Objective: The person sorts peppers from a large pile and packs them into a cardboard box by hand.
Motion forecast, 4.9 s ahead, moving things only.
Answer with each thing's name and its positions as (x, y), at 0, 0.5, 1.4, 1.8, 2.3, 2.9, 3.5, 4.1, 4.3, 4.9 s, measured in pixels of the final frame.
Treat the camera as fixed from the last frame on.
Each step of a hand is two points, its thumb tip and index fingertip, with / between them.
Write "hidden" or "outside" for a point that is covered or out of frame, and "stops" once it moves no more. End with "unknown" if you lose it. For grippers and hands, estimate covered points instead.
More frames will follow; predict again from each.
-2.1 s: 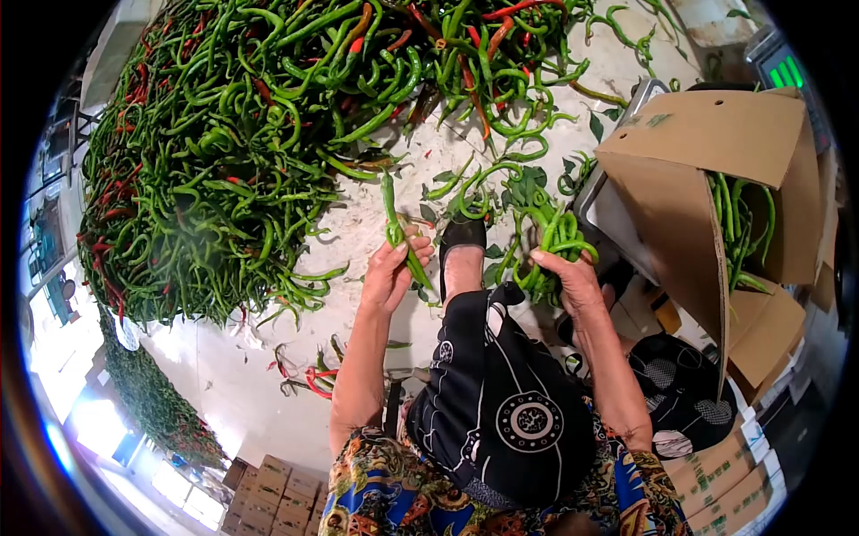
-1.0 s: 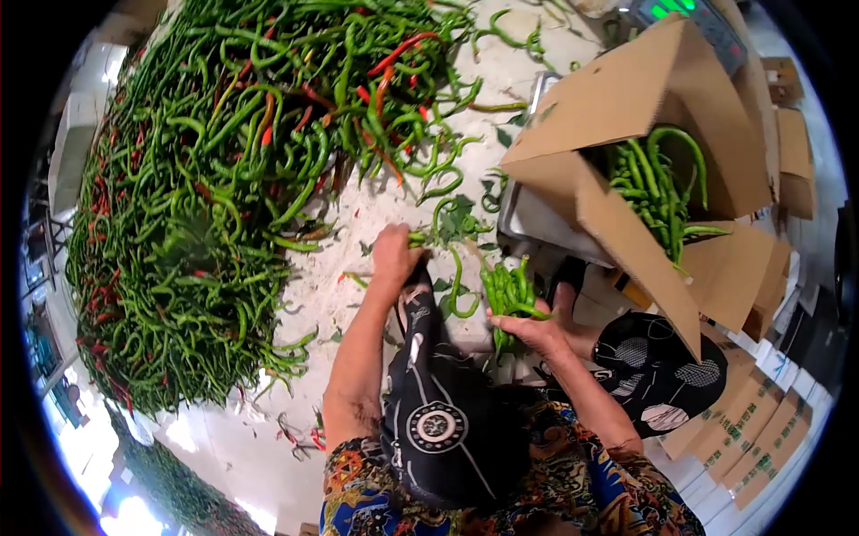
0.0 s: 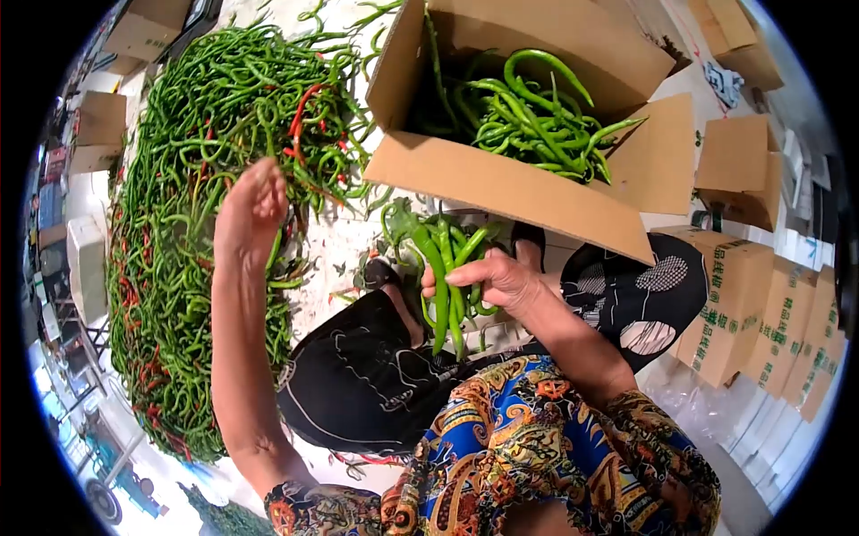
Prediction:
bunch of green peppers: (443, 268) (457, 308) (537, 120) (537, 120) (537, 120) hidden hidden hidden hidden hidden
left hand: (259, 167)/(271, 159) (262, 291)/(280, 251) (470, 306)/(468, 282) (494, 315)/(514, 280) (501, 298)/(524, 254) (344, 221)/(340, 198) (348, 72)/(325, 42) (331, 153)/(337, 133) (337, 210)/(340, 200) (341, 215)/(325, 175)
right hand: (455, 277)/(428, 264) (485, 372)/(425, 339) (584, 82)/(582, 60) (674, 92)/(692, 69) (684, 118)/(675, 87) (673, 164)/(672, 122) (466, 301)/(463, 291) (467, 288)/(465, 275) (467, 295)/(462, 279) (453, 294)/(450, 281)

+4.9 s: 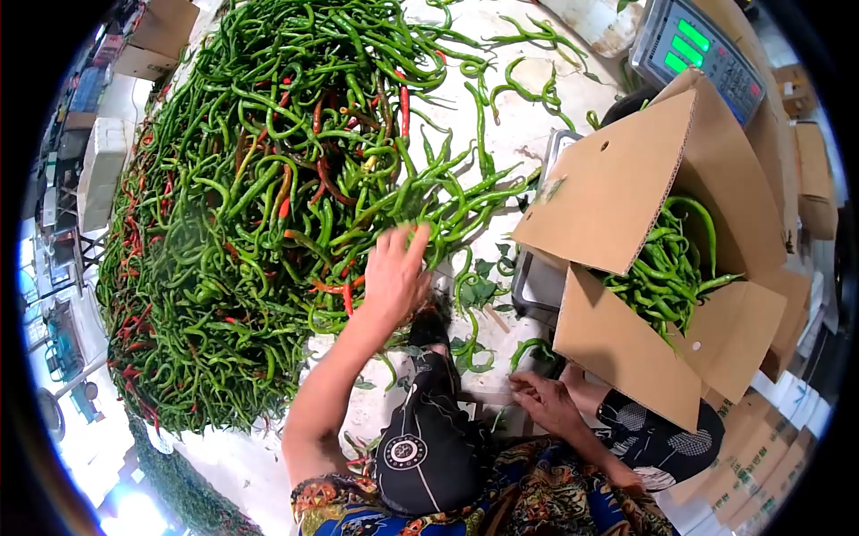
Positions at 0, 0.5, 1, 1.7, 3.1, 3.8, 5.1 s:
handful of long green peppers: (443, 204) (451, 180) (410, 194) (133, 462) outside outside (496, 520)
bunch of long green peppers with a hooked one: hidden hidden hidden hidden hidden (649, 465) (659, 498)
left hand: (426, 275)/(427, 226) (449, 221)/(455, 181) (416, 205)/(409, 169) unknown
right hand: (516, 396)/(515, 380) (521, 393)/(523, 376) (510, 413)/(507, 396) (492, 433)/(488, 412) outside (561, 505)/(561, 476) (611, 518)/(600, 500)

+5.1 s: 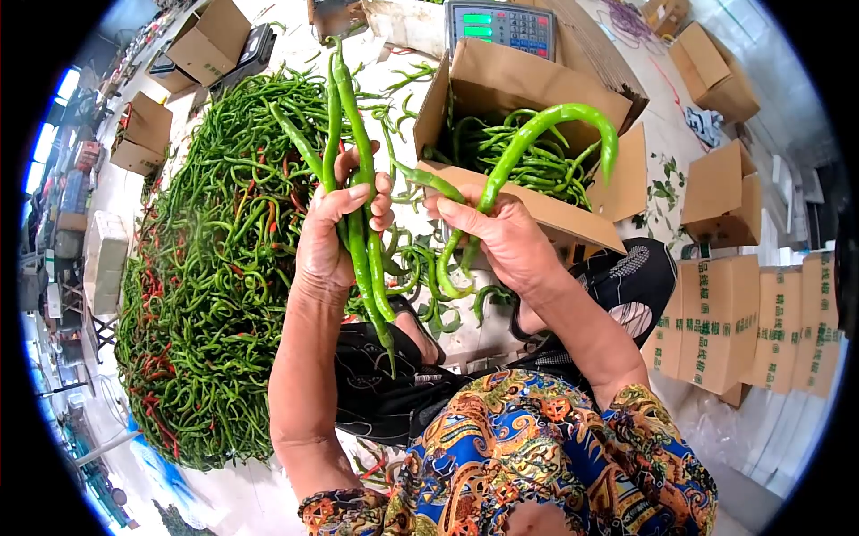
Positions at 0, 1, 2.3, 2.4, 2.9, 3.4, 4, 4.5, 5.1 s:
handful of long green peppers: (352, 194) (373, 205) (399, 172) (406, 171) (348, 179) (333, 166) (320, 195) (303, 147) (309, 460)
bunch of long green peppers with a hooked one: (490, 194) (464, 190) (486, 184) (473, 185) (561, 176) (664, 63) (515, 147) stops
left hand: (362, 190)/(371, 147) (396, 192)/(396, 138) (410, 169)/(412, 164) (425, 175)/(430, 159) (349, 171)/(348, 135) (340, 161)/(356, 121) (340, 172)/(357, 119) (330, 153)/(312, 124) (315, 454)/(312, 446)
right hand: (444, 205)/(430, 200) (434, 217)/(427, 206) (473, 218)/(452, 212) (462, 222)/(444, 219) (564, 186)/(577, 118) (661, 50)/(645, 32) (646, 164)/(639, 167) (574, 279)/(568, 288) (514, 283)/(502, 297)

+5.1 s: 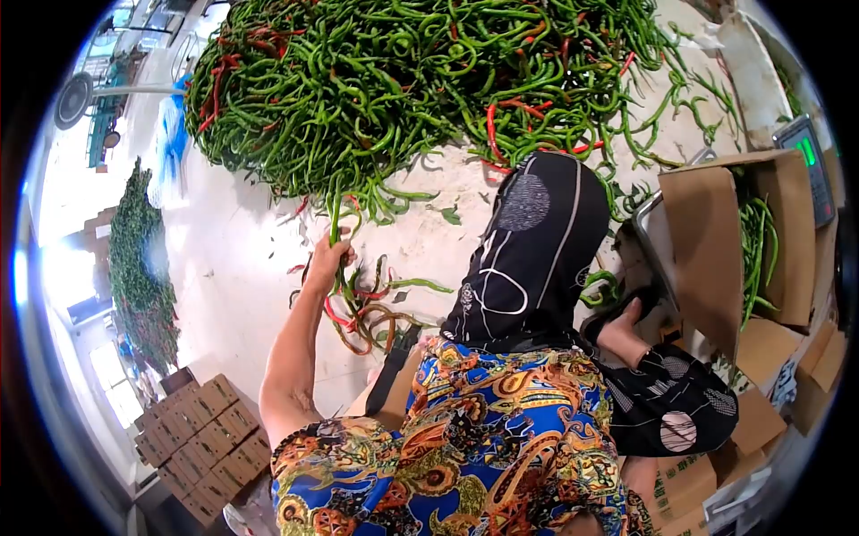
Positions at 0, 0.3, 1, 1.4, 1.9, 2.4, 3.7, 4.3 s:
handful of long green peppers: (334, 241) (330, 270) hidden hidden hidden hidden hidden hidden
bunch of curved green peppers: hidden hidden hidden (600, 204) (600, 204) (607, 196) (621, 247) (620, 162)
handful of curly green peppers: hidden hidden hidden hidden (578, 135) (578, 135) (545, 116) (591, 93)
left hand: (347, 242)/(349, 231) (339, 275)/(340, 269) (319, 312)/(320, 311) (475, 174)/(475, 164) (572, 196)/(582, 191) (600, 218)/(600, 208) (537, 101)/(535, 95) (573, 52)/(589, 51)
right hand: (627, 298)/(606, 294) (626, 295)/(605, 291) (643, 309)/(626, 302) (649, 315)/(635, 304) (640, 312)/(627, 303) (644, 380)/(636, 383) (625, 227)/(615, 228) (640, 160)/(607, 142)

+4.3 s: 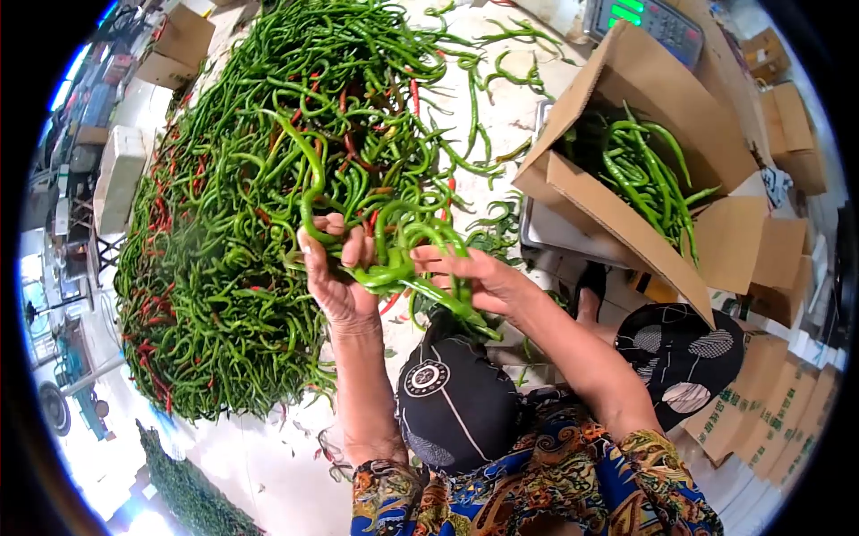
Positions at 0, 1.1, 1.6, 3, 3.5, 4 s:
bunch of curved green peppers: (443, 255) (456, 231) (499, 212) (479, 258) (473, 244) (478, 237)
handful of curly green peppers: (352, 255) (405, 235) (397, 226) (438, 241) (456, 236) (465, 228)
left hand: (301, 248)/(315, 221) (415, 241)/(410, 214) (395, 246)/(400, 226) (410, 246)/(421, 215) (441, 260)/(436, 234) (445, 274)/(443, 256)
right hand: (445, 261)/(415, 253) (435, 225)/(418, 218) (484, 222)/(476, 202) (481, 274)/(454, 256) (459, 290)/(441, 248) (456, 264)/(448, 239)

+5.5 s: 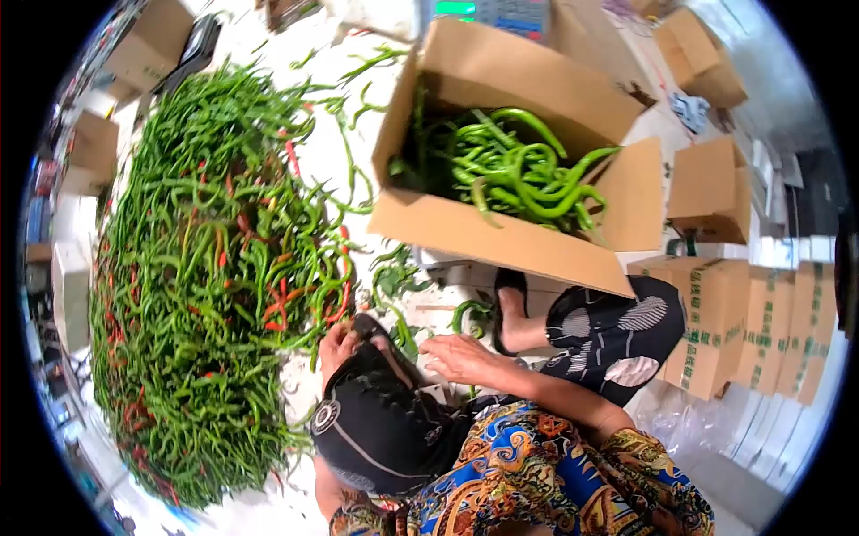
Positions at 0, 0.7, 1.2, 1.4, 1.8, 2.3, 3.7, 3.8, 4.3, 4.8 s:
S-shaped green pepper: (407, 172) (408, 167) (481, 86) (456, 128) (294, 227) (283, 426) hidden hidden hidden hidden
curled green pepper: hidden hidden hidden hidden hidden hidden hidden (327, 280) (359, 284) (395, 272)
left hand: (353, 334)/(353, 325) (358, 239)/(360, 226) (304, 253)/(311, 235) (348, 260)/(318, 200) (271, 292)/(267, 268) (281, 445)/(279, 437) (326, 300)/(328, 277) (329, 297)/(330, 281) (371, 317)/(361, 300) (324, 332)/(314, 320)
right hand: (428, 367)/(424, 351) (423, 174)/(424, 154) (498, 47)/(465, 51) (483, 81)/(433, 94) (338, 209)/(306, 221) (449, 341)/(445, 338) (422, 342)/(421, 342) (417, 339)/(416, 339) (353, 303)/(355, 300) (398, 279)/(404, 294)

